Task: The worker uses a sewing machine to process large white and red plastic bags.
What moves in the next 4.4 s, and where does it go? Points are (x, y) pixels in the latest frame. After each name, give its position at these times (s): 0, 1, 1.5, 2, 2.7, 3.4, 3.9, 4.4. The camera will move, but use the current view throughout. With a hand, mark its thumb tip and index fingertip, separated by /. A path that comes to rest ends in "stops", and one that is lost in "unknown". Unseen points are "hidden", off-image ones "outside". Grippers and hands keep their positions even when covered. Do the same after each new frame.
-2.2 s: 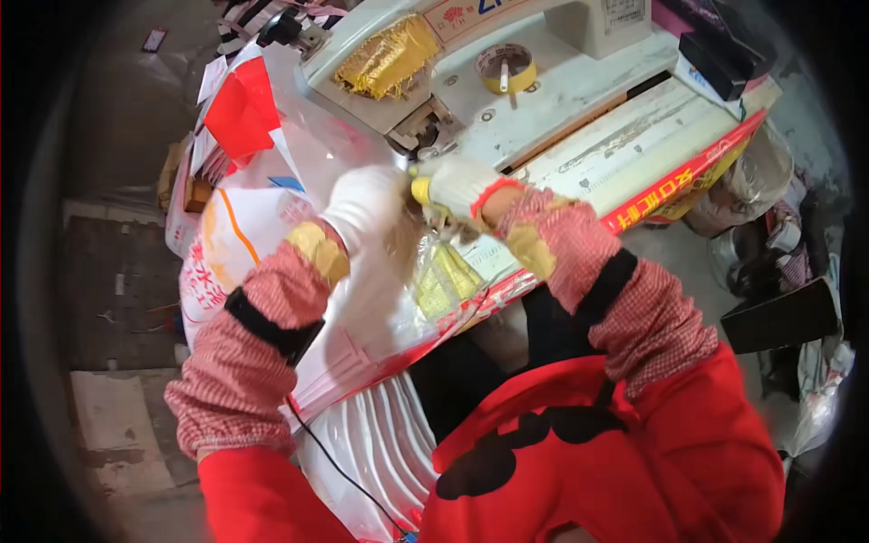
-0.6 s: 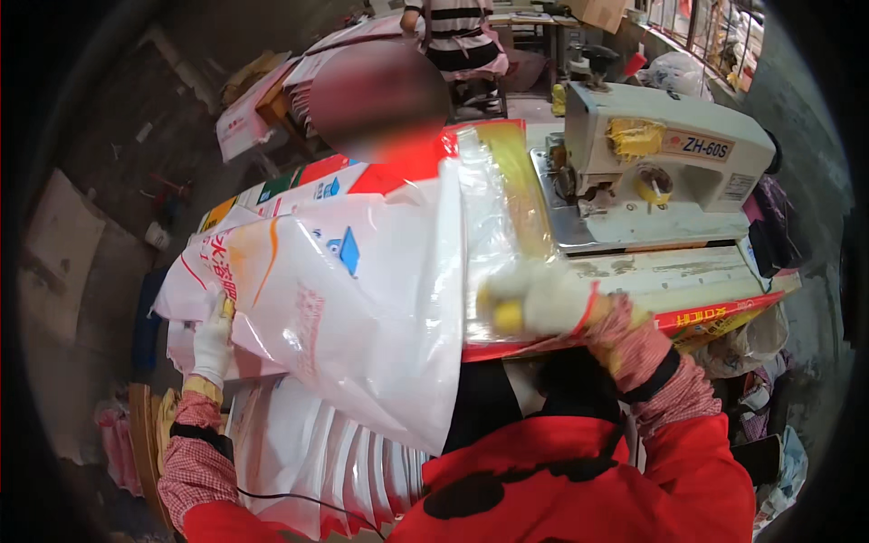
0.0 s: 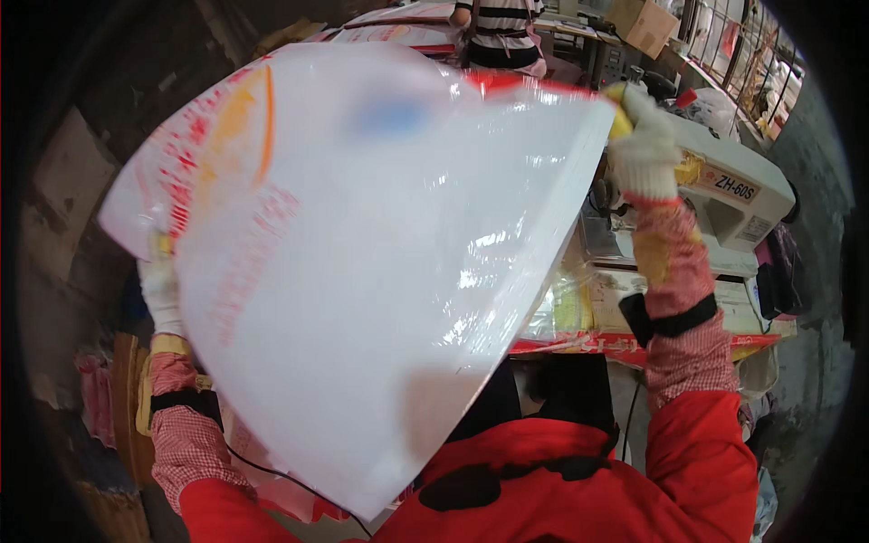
white and red plastic bag: (360, 251) (429, 330) (429, 283) (389, 309) (390, 311) (201, 361) (279, 438) (298, 407)
left hand: (179, 254)/(171, 237) (428, 241)/(435, 231) (464, 331)/(476, 271) (371, 442)/(371, 448) (368, 434)/(375, 412) (179, 437)/(191, 431) (364, 506)/(385, 509) (377, 475)/(376, 473)
right hand: (592, 115)/(589, 96) (566, 328)/(563, 313) (497, 347)/(494, 336) (464, 304)/(469, 296) (577, 303)/(559, 292) (353, 284)/(344, 273) (366, 369)/(352, 355) (406, 352)/(400, 337)

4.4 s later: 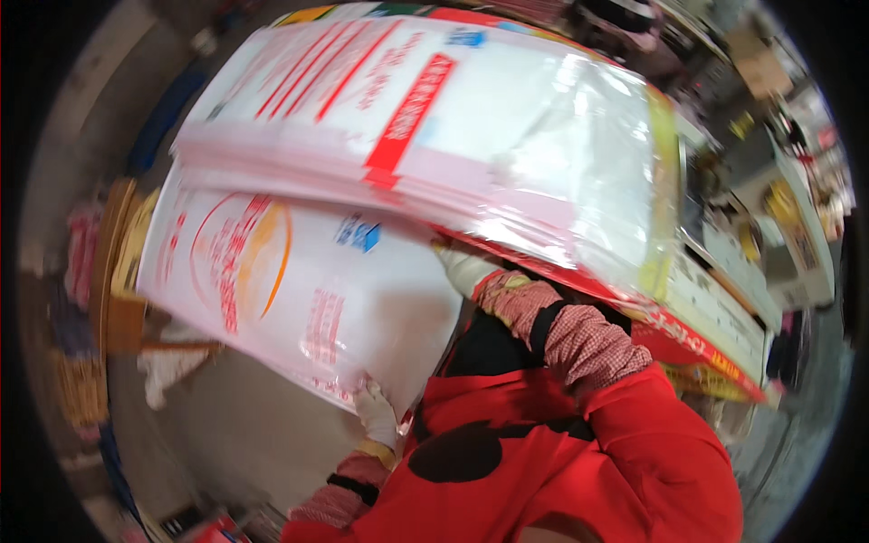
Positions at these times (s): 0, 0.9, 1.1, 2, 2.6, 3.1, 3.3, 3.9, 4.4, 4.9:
white and red plastic bag: (387, 95) (413, 105) (416, 103) (467, 92) (440, 129) (439, 152) (414, 143) (520, 130) (544, 170) (511, 145)
left hand: (370, 381)/(367, 378) (397, 398)/(376, 354) (399, 391)/(396, 353) outside (542, 294)/(546, 294) (623, 111)/(621, 114) (580, 58)/(577, 56) (708, 22)/(698, 13) (724, 67)/(714, 55) (702, 22)/(697, 16)
right hand: (447, 253)/(445, 234) (539, 104)/(540, 115) (543, 96)/(540, 102) (628, 134)/(627, 133) (596, 72)/(574, 79) (521, 106)/(510, 73) (497, 121)/(474, 120) (539, 311)/(537, 297) (672, 256)/(685, 217) (638, 209)/(631, 208)

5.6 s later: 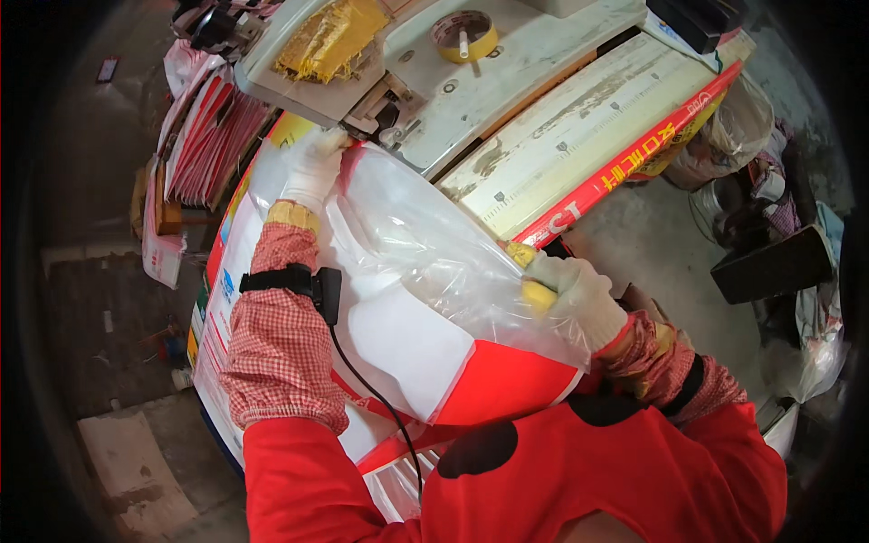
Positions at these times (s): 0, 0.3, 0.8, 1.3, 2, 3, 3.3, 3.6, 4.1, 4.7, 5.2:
white and red plastic bag: (380, 339) (373, 338) (324, 255) (277, 173) (302, 290) (261, 264) (270, 274) (298, 242) (298, 266) (246, 225) (201, 248)
left hand: (335, 147)/(343, 143) (336, 164)/(345, 159) (268, 98)/(266, 97) (410, 245)/(408, 191) (356, 307)/(308, 302) (399, 410)/(418, 342) (425, 432)/(419, 392) (492, 416)/(475, 402) (329, 260)/(338, 226) (377, 211)/(372, 210) (182, 358)/(175, 348)
right hand: (514, 306)/(519, 278) (517, 315)/(526, 286) (397, 187)/(398, 184) (389, 181)/(386, 174) (382, 172)/(386, 177) (373, 178)/(359, 187) (401, 162)/(409, 180) (382, 180)/(365, 193) (383, 210)/(391, 210) (370, 175)/(364, 175) (332, 211)/(330, 201)

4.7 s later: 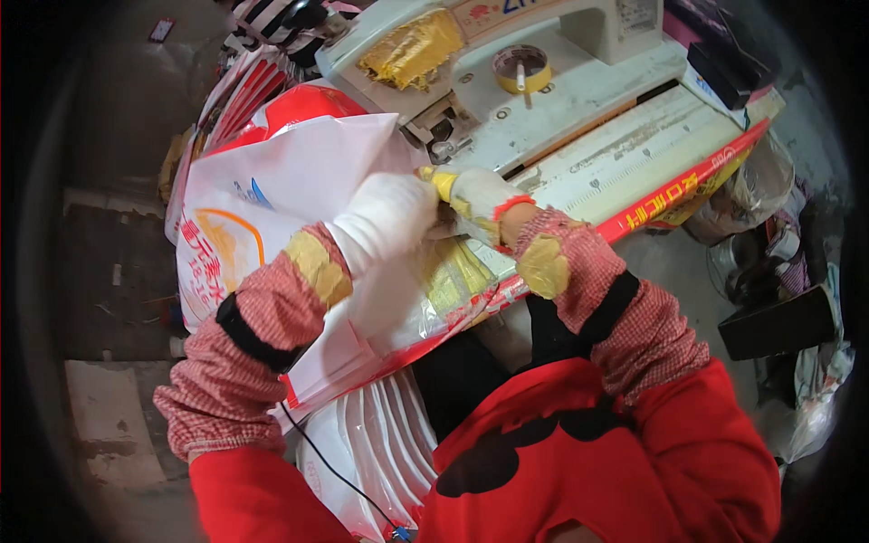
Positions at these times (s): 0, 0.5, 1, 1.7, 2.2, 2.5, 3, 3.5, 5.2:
white and red plastic bag: (292, 204) (232, 225) (266, 259) (280, 359) (282, 382) (274, 419) (311, 515) (329, 487) (331, 501)
white and red plastic bag: (275, 361) (275, 361) (275, 361) (275, 361) (275, 361) (275, 361) (275, 361) (275, 361) (272, 340)
left hand: (418, 216)/(413, 214) (209, 310)/(206, 297) (269, 323)/(269, 313) (378, 447)/(332, 431) (350, 450)/(351, 435) (335, 458)/(329, 447) (405, 520)/(419, 514) (421, 496)/(445, 496) (229, 292)/(234, 301)
right hand: (419, 181)/(412, 180) (376, 208)/(375, 198) (409, 220)/(404, 204) (376, 302)/(373, 289) (303, 305)/(290, 294) (393, 272)/(371, 254) (342, 397)/(321, 391) (380, 376)/(363, 366) (371, 252)/(390, 225)

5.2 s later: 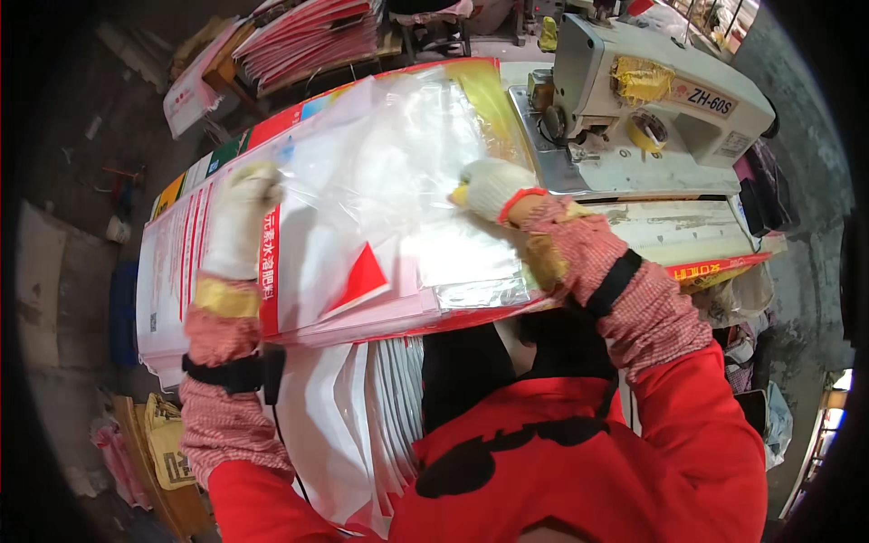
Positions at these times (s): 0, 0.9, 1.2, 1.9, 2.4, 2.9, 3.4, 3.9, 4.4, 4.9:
white and red plastic bag: (292, 244) (272, 271) (270, 281) (261, 294) (260, 243) (317, 243) (301, 253) (299, 257) (388, 318) (382, 317)
left hand: (277, 158)/(278, 171) (308, 404)/(305, 400) (384, 429)/(392, 418) (344, 117)/(351, 118) outside (452, 4)/(439, 3) (457, 8)/(443, 7) (424, 7)/(418, 6) (499, 119)/(506, 113) (501, 136)/(504, 136)
right hand: (449, 201)/(470, 187) (392, 166)/(397, 156) (365, 144)/(370, 142) (306, 232)/(323, 254) (353, 340)/(357, 332) (606, 318)/(604, 306) (552, 237)/(535, 187) (488, 230)/(475, 216) (589, 293)/(578, 290) (587, 322)/(589, 304)

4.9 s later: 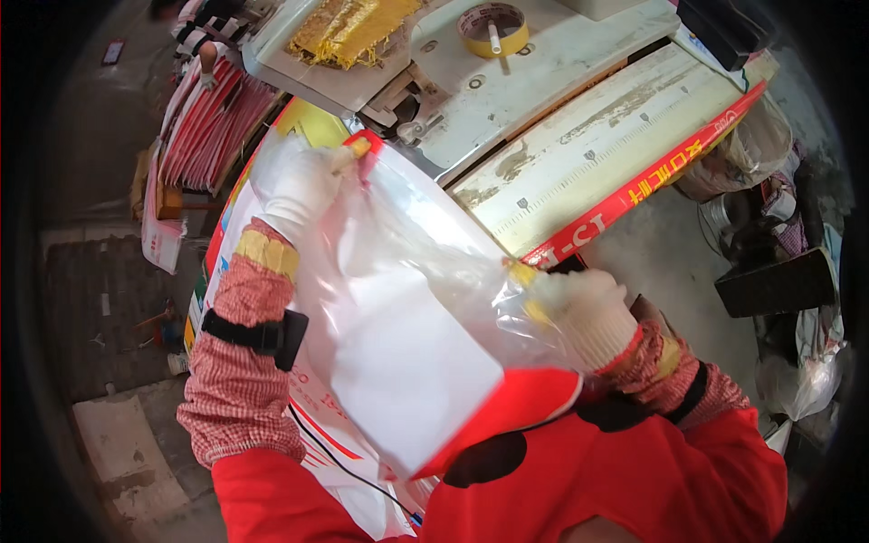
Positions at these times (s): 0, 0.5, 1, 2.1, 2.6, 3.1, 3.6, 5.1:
white and red plastic bag: (387, 346) (383, 289) (319, 249) (326, 262) (337, 270) (306, 258) (294, 194) (270, 224)
left hand: (348, 161)/(356, 153) (314, 112)/(311, 106) (259, 77)/(253, 75) (431, 447)/(422, 442) (487, 450)/(468, 433) (452, 403)/(436, 402) (453, 382)/(448, 349) (462, 325)/(452, 313)
right hand: (525, 317)/(526, 289) (455, 220)/(458, 205) (388, 165)/(401, 160) (400, 231)/(389, 212) (425, 219)/(437, 200) (410, 135)/(414, 174) (424, 143)/(435, 181) (410, 202)/(412, 186)

